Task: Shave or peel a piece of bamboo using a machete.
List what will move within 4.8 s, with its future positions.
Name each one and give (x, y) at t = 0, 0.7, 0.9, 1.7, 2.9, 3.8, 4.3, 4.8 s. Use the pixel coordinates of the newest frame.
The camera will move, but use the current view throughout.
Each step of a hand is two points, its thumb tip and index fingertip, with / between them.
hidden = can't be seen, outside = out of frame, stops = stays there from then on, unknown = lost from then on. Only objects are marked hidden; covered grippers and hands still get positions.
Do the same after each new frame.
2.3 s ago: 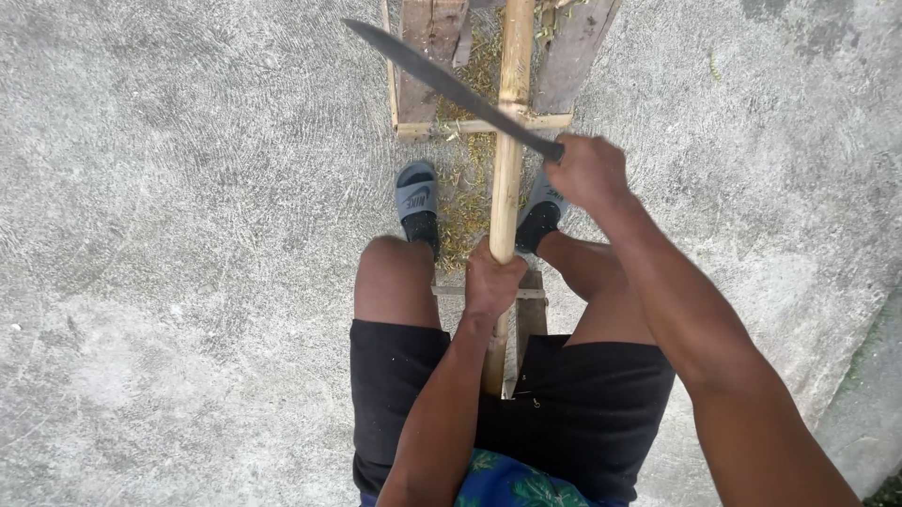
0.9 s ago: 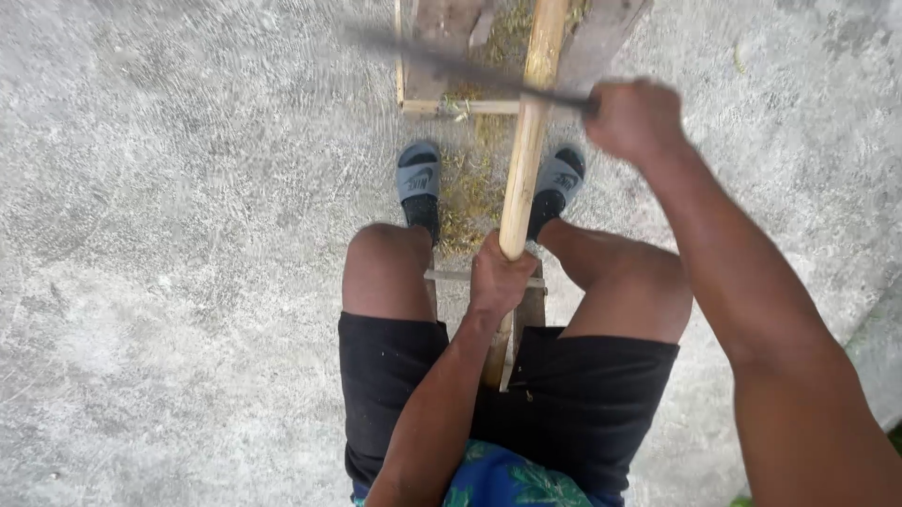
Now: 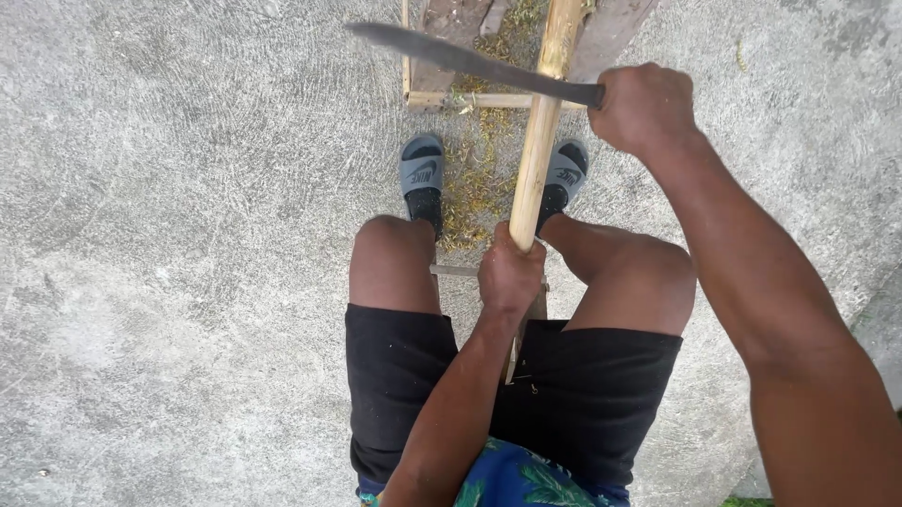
machete with dark handle: (519, 77) (524, 81) (504, 159) (510, 79) (491, 70) (499, 77) (531, 29) (523, 37)
long bamboo pole: (534, 166) (538, 167) (536, 150) (539, 154) (543, 138) (542, 134) (551, 144) (552, 133)
right hand: (594, 111)/(605, 116) (598, 119)/(606, 125) (580, 173)/(580, 166) (579, 143)/(586, 144) (570, 131)/(573, 130) (571, 128)/(573, 121) (573, 125)/(577, 124) (572, 113)/(575, 119)

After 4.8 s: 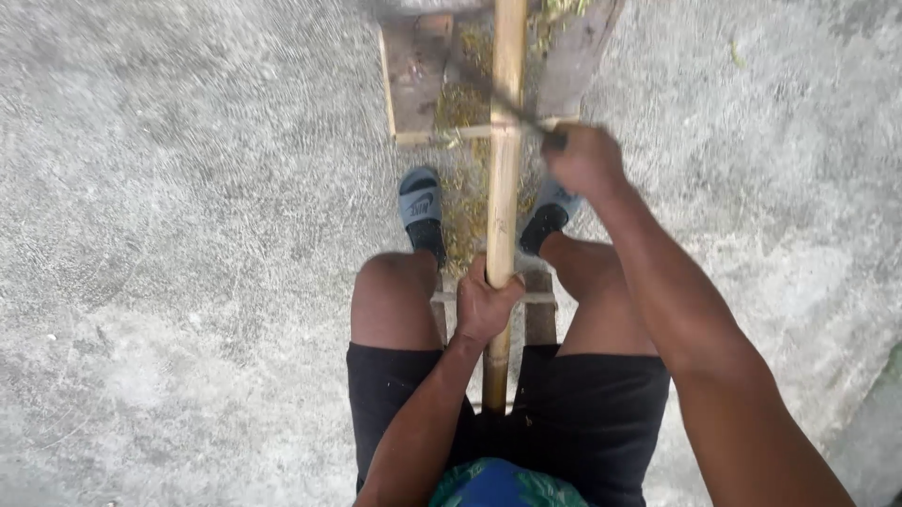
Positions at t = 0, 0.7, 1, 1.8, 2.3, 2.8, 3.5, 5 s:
machete with dark handle: (486, 89) (492, 241) (507, 276) (520, 262) (511, 249) (600, 249) (721, 340) (658, 345)
long bamboo pole: (503, 186) (512, 219) (501, 275) (501, 275) (501, 275) (501, 275) (519, 266) (500, 261)
left hand: (520, 288)/(510, 280) (528, 284)/(493, 262) (496, 314)/(482, 289) (472, 257)/(468, 217) (471, 273)/(439, 270) (512, 289)/(480, 261) (557, 292)/(525, 272) (640, 363)/(591, 340)
right hand: (542, 151)/(547, 155) (550, 276)/(563, 271) (554, 320)/(566, 300) (559, 269)/(564, 250) (527, 265)/(548, 259) (624, 291)/(647, 296) (752, 377)/(778, 385) (685, 356)/(722, 358)

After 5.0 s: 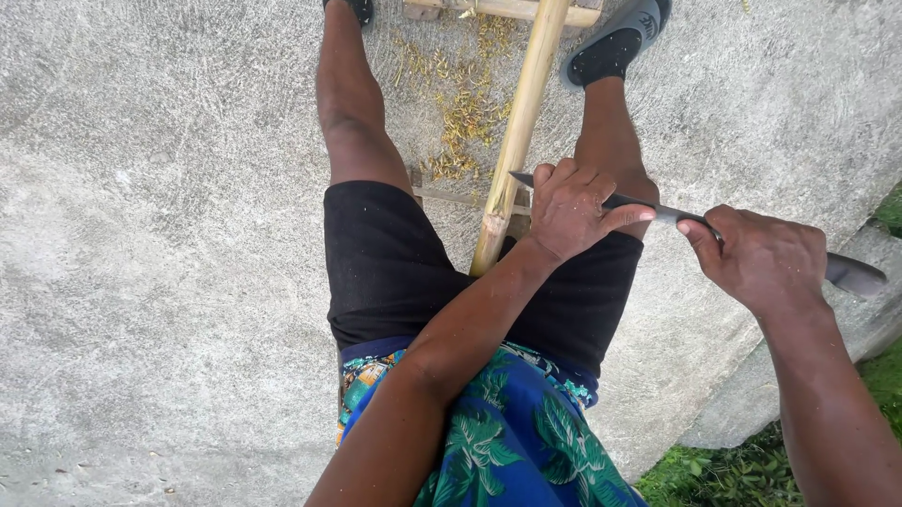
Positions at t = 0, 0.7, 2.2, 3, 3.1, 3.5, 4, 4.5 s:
machete with dark handle: (665, 214) (664, 225) (665, 228) (658, 235) (660, 238) (658, 235) (654, 240) (648, 244)
left hand: (651, 223)/(599, 204) (643, 233)/(597, 216) (638, 238)/(588, 218) (634, 246)/(589, 217) (638, 243)/(587, 224) (634, 235)/(600, 203) (629, 243)/(594, 214) (628, 250)/(593, 234)
right hand: (687, 227)/(716, 236) (684, 236)/(714, 247) (686, 238)/(720, 256) (673, 250)/(699, 257) (677, 249)/(703, 258) (681, 244)/(707, 255) (668, 249)/(695, 261) (661, 252)/(682, 265)

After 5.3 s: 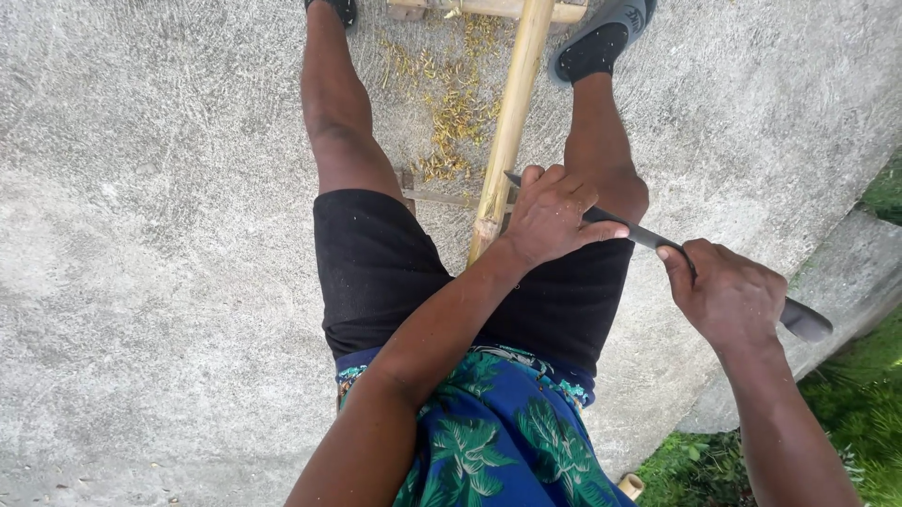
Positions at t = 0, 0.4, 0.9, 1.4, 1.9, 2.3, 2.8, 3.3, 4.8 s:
machete with dark handle: (647, 238) (647, 239) (650, 249) (659, 245) (658, 258) (638, 258) (544, 183) (523, 146) (573, 105)
left hand: (625, 238)/(583, 212) (622, 243)/(583, 213) (623, 253)/(579, 226) (624, 251)/(581, 226) (621, 263)/(577, 236) (616, 263)/(572, 243) (505, 158)/(476, 114) (476, 123)/(437, 104) (511, 141)/(469, 91)
right hand: (667, 251)/(688, 269) (665, 255)/(690, 274) (670, 265)/(697, 280) (676, 261)/(714, 278) (669, 261)/(706, 279) (655, 269)/(679, 276) (568, 206)/(585, 217) (542, 166)/(559, 180) (568, 157)/(565, 177)

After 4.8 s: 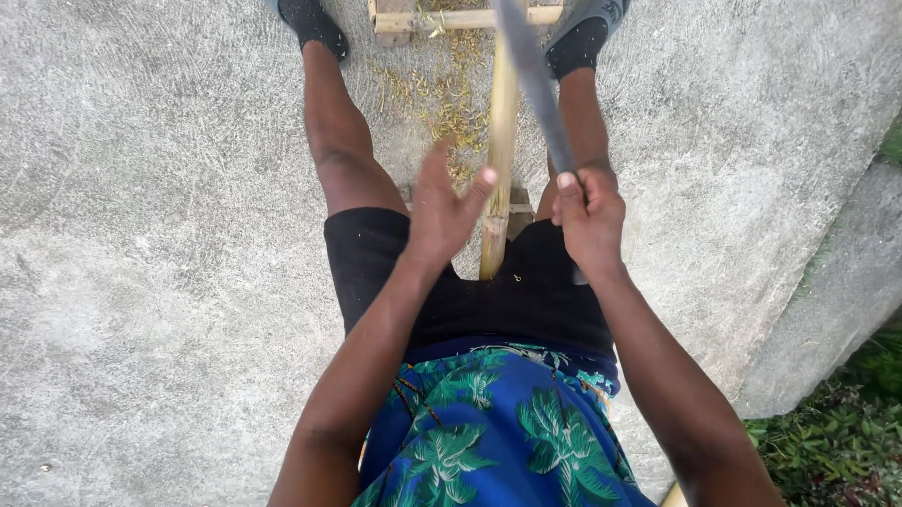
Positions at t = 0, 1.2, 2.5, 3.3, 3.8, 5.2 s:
machete with dark handle: (552, 130) (403, 325) (411, 330) (395, 292) (406, 324) (400, 307)
left hand: (497, 176)/(452, 135) (381, 381)/(350, 390) (390, 380)/(363, 390) (372, 334)/(348, 333) (376, 366)/(355, 393) (366, 340)/(350, 354)
right hand: (556, 178)/(557, 196) (467, 259)/(462, 277) (467, 252)/(466, 274) (460, 215)/(460, 237) (467, 259)/(465, 280) (468, 252)/(463, 267)

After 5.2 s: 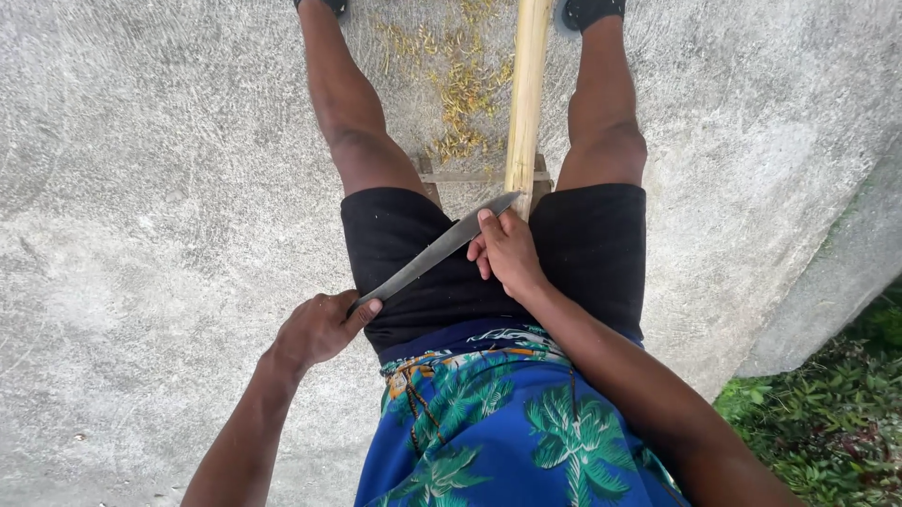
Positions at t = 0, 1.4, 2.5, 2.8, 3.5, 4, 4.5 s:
machete with dark handle: (413, 269) (411, 268) (415, 268) (410, 264) (604, 152) (612, 262) (594, 272)
left hand: (379, 302)/(361, 318) (377, 299)/(355, 322) (383, 304)/(358, 323) (380, 295)/(354, 309) (610, 233)/(594, 256) (547, 199)/(540, 217) (539, 191)/(547, 213)
right hand: (482, 210)/(477, 226) (482, 208)/(476, 222) (483, 205)/(475, 223) (484, 204)/(475, 221) (627, 131)/(545, 144) (629, 284)/(628, 306) (602, 297)/(611, 317)

